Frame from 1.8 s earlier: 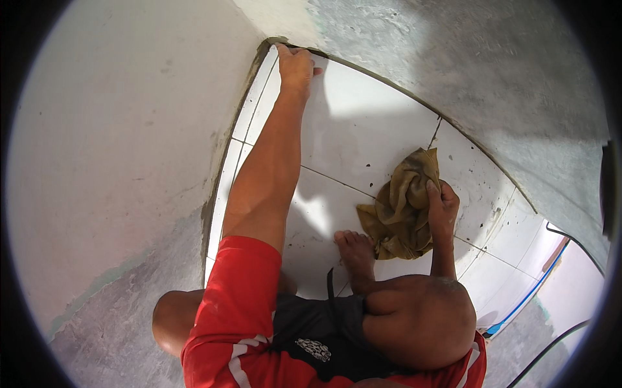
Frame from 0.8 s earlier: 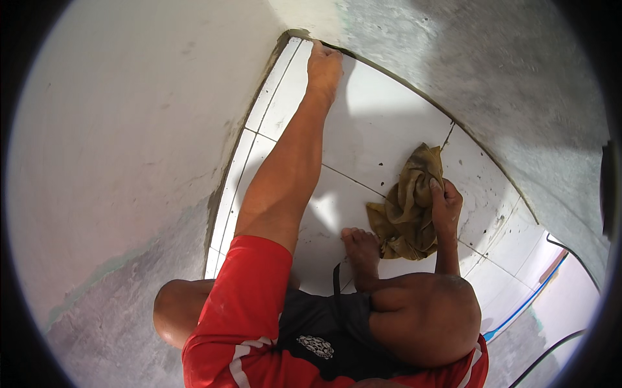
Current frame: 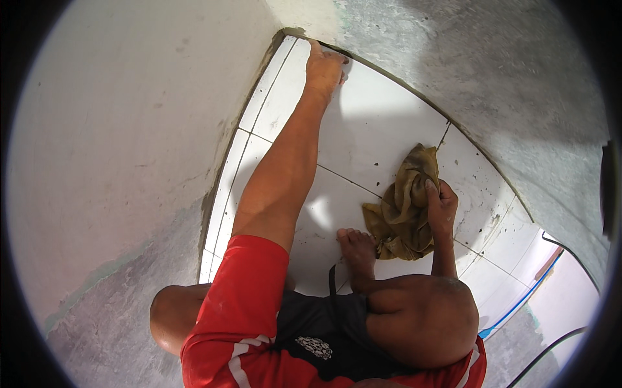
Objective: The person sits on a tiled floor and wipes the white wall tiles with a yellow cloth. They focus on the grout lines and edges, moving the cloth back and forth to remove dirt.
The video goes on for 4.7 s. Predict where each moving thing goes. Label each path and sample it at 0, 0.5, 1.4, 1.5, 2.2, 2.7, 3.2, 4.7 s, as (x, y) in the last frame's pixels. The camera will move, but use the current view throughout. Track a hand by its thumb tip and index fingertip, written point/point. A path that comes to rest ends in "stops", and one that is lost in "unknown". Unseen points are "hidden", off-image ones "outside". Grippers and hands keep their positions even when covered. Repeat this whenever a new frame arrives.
yellow cloth: (405, 206) (407, 208) (404, 217) (404, 220) (400, 199) (398, 200) (398, 200) (301, 123)
left hand: (343, 57)/(323, 39) (332, 60)/(309, 47) (416, 178)/(415, 160) (413, 197)/(409, 189) (315, 55)/(288, 38) (318, 50)/(296, 38) (308, 52)/(286, 40) (220, 307)/(211, 276)
right hand: (429, 183)/(425, 182) (432, 188)/(428, 187) (431, 195)/(427, 191) (437, 196)/(431, 191) (447, 184)/(434, 173) (429, 190)/(424, 185) (426, 189)/(423, 184) (267, 49)/(271, 46)

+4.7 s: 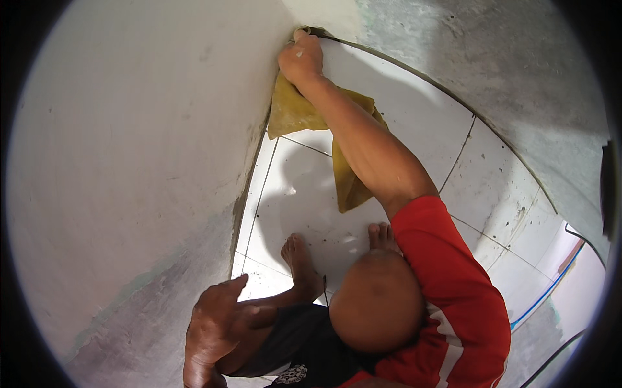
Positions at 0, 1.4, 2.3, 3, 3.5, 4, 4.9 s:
yellow cloth: (326, 124) (475, 220) (472, 212) (472, 217) (467, 211) (464, 210) (472, 224)
left hand: (255, 313)/(245, 284) (236, 295)/(240, 263) (259, 296)/(271, 264) (261, 288)/(270, 252) (266, 292)/(274, 255) (267, 292)/(279, 254) (259, 286)/(268, 247)
right hand: (284, 52)/(288, 48) (447, 172)/(447, 159) (451, 144)/(451, 129) (457, 148)/(459, 142) (469, 129)/(471, 118) (472, 129)/(473, 122) (450, 168)/(450, 170)

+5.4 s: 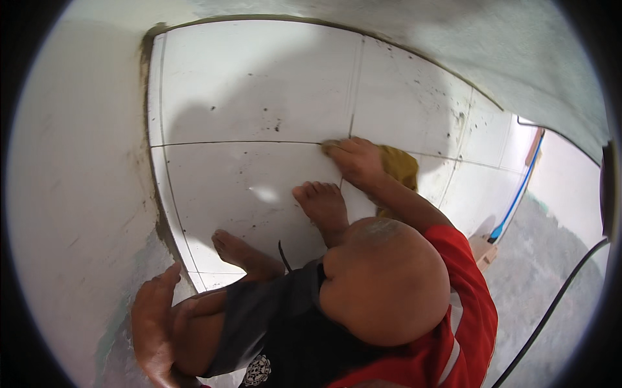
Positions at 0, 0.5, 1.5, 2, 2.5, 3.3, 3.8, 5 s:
yellow cloth: (398, 171) (411, 166) (407, 182) (389, 177) (388, 167) (398, 189) (395, 207) (407, 163)
left hand: (190, 310)/(173, 271) (195, 316)/(178, 283) (190, 313)/(179, 275) (191, 318)/(179, 283) (196, 327)/(177, 292) (242, 322)/(230, 311) (279, 320)/(277, 319) (307, 339)/(299, 325)
right hand: (340, 159)/(330, 153) (352, 141)/(342, 135) (351, 166)/(347, 163) (365, 99)/(359, 91) (371, 92)/(371, 88) (378, 156)/(372, 150) (344, 142)/(349, 138) (353, 138)/(344, 138)

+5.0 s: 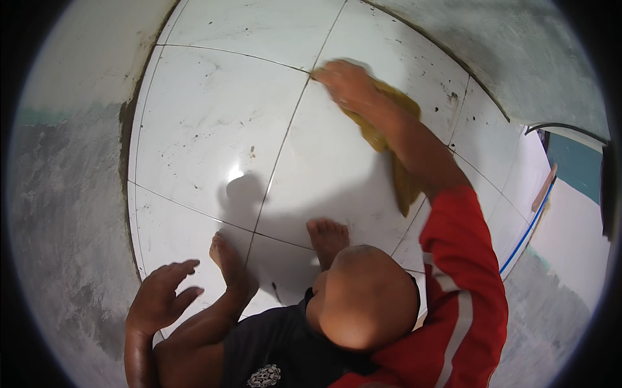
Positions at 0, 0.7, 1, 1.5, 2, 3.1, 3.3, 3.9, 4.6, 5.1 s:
yellow cloth: (387, 126) (399, 111) (401, 125) (388, 130) (370, 151) (358, 209) (370, 198) (299, 215) (381, 236) (324, 243)
left hand: (193, 294)/(190, 267) (174, 267)/(168, 234) (179, 265)/(174, 231) (183, 260)/(175, 228) (181, 264)/(173, 233) (227, 344)/(212, 326) (223, 334)/(209, 315) (206, 326)/(199, 314) (207, 266)/(203, 251) (227, 242)/(222, 219)
right hand: (330, 83)/(319, 79) (318, 78)/(311, 79) (318, 92)/(309, 92) (321, 82)/(314, 81) (316, 98)/(310, 91) (294, 163)/(286, 158) (303, 142)/(306, 141) (239, 220)/(231, 222) (346, 244)/(338, 243) (273, 236)/(261, 233)

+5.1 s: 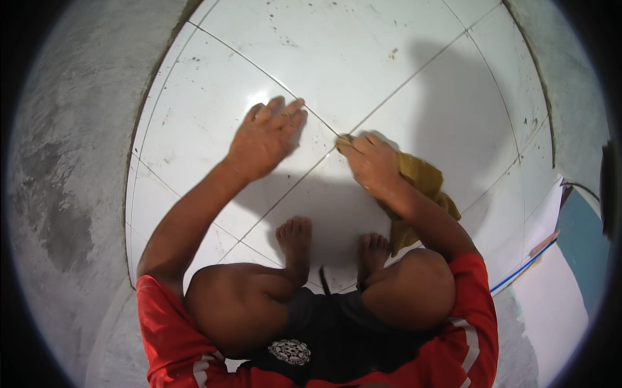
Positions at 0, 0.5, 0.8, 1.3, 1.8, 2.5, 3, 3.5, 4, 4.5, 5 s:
yellow cloth: (418, 184) (420, 185) (430, 215) (447, 258) (430, 277) (404, 291) (398, 286) (398, 287) (393, 288) (397, 287) (395, 283)
left hand: (286, 145)/(298, 113) (278, 152)/(289, 116) (251, 182)/(254, 147) (259, 196)/(269, 164) (286, 181)/(305, 148) (280, 163)/(306, 135) (289, 173)/(314, 144) (295, 156)/(319, 127) (285, 158)/(309, 132) (285, 152)/(310, 125) (269, 159)/(289, 131)
right hand: (355, 157)/(343, 147) (349, 152)/(340, 144) (376, 183)/(369, 177) (412, 232)/(411, 226) (432, 233)/(432, 231) (423, 255)/(426, 249) (450, 276)/(452, 274) (443, 269)/(440, 269) (438, 267)/(437, 266) (450, 272)/(447, 272) (450, 269)/(450, 267)

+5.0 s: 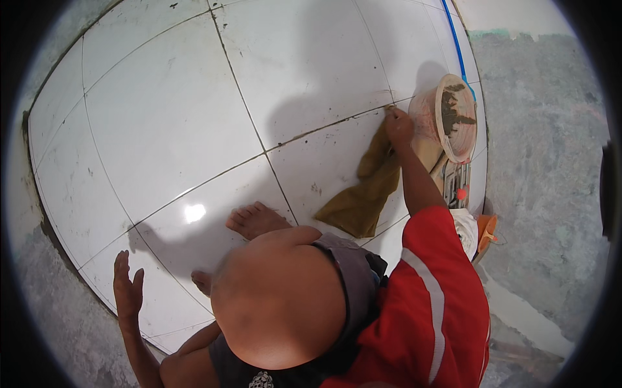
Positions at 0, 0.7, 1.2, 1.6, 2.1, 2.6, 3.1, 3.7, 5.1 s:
yellow cloth: (367, 189) (368, 194) (364, 193) (365, 182) (363, 187) (332, 199) (348, 191) (356, 191) (372, 185)
right hand: (388, 111)/(388, 109) (379, 114)/(380, 112) (379, 115)/(382, 115) (394, 108)/(396, 105) (388, 108)/(391, 105) (331, 129)/(331, 124) (349, 126)/(351, 124) (364, 117)/(367, 114) (388, 109)/(390, 107)

